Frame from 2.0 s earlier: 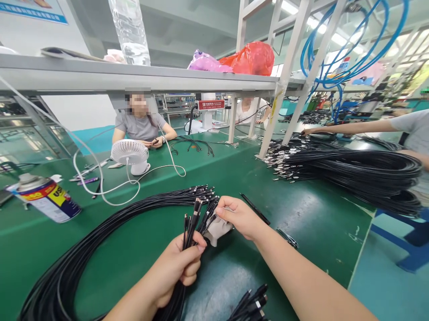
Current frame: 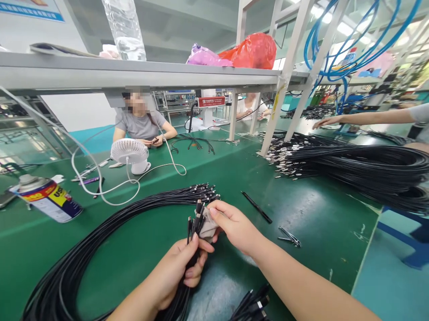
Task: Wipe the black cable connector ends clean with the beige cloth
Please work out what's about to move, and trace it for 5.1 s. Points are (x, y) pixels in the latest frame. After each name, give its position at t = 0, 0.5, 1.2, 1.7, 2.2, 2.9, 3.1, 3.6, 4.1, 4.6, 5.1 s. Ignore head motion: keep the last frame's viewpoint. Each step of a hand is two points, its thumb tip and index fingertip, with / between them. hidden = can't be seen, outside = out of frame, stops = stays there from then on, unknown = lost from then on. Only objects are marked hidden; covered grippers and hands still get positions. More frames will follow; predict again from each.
beige cloth: (209, 226) (212, 236) (214, 237) (214, 240) (211, 247) (215, 245) (218, 244) (220, 238) (217, 244) (221, 241) (218, 240)
left hand: (202, 232)/(211, 252) (204, 235)/(211, 255) (208, 240)/(204, 251) (201, 232)/(203, 245) (202, 236)/(202, 252) (205, 236)/(206, 252) (204, 236)/(206, 252) (205, 238)/(207, 252) (205, 240)/(207, 252) (210, 244)/(206, 255) (209, 249)/(204, 255)
right hand: (209, 208)/(207, 219) (199, 239)/(202, 238) (203, 229)/(208, 231) (204, 222)/(210, 225) (198, 237)/(203, 236) (202, 236)/(208, 236) (202, 238)/(208, 238) (209, 225)/(215, 229) (202, 236)/(209, 236) (206, 227)/(210, 229) (207, 219)/(213, 227)

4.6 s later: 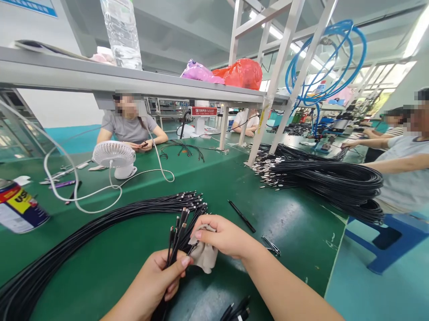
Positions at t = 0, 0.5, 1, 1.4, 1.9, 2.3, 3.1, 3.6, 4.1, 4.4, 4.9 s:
beige cloth: (204, 251) (202, 251) (200, 241) (196, 240) (196, 257) (197, 259) (200, 245) (211, 227) (205, 250) (201, 250) (203, 220)
left hand: (193, 256)/(189, 268) (192, 261)/(187, 268) (192, 251)/(186, 262) (187, 249)/(185, 260) (187, 248)/(186, 264) (189, 250)/(183, 267) (190, 247)/(185, 263) (188, 247)/(183, 264) (185, 244)/(189, 246) (183, 244)/(190, 252) (185, 247)/(197, 264)
right hand: (190, 237)/(194, 240) (192, 229)/(197, 237) (198, 223)/(200, 229) (196, 225)/(193, 233) (187, 248)/(188, 247) (187, 247)/(191, 245) (196, 225)/(199, 237) (209, 205)/(209, 218) (193, 227)/(193, 236) (193, 224)/(192, 233) (211, 202)/(202, 204)

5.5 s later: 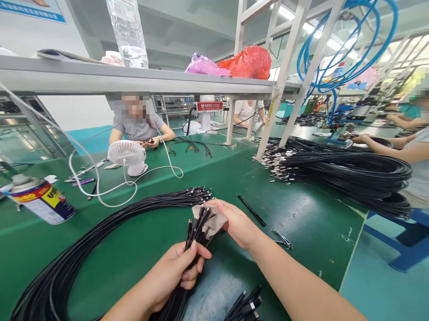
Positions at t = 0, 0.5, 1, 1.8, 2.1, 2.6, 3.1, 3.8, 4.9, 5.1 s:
beige cloth: (212, 221) (216, 221) (214, 231) (216, 233) (210, 232) (212, 234) (213, 231) (213, 221) (222, 230) (226, 232)
left hand: (201, 242)/(208, 259) (197, 237)/(209, 253) (201, 240)/(199, 260) (202, 239)/(198, 259) (203, 240)/(199, 259) (203, 244)/(207, 260) (204, 245)/(205, 259) (205, 245)/(208, 256) (212, 249)/(206, 265) (212, 249)/(206, 264)
right hand: (215, 200)/(202, 208) (221, 197)/(202, 212) (204, 223)/(211, 224) (205, 223)/(213, 223) (208, 216)/(209, 223) (207, 220)/(209, 228) (208, 216)/(214, 220) (213, 209)/(215, 218) (210, 219)/(217, 223) (212, 216)/(220, 224)

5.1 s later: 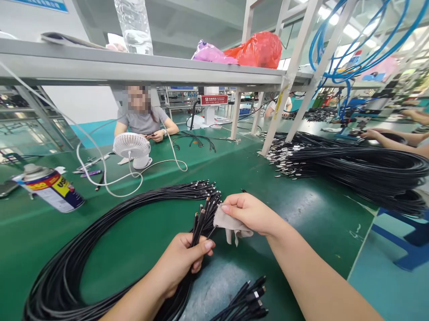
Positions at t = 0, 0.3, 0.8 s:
right hand: (217, 208)/(224, 217) (222, 212)/(222, 216) (227, 218)/(228, 220)

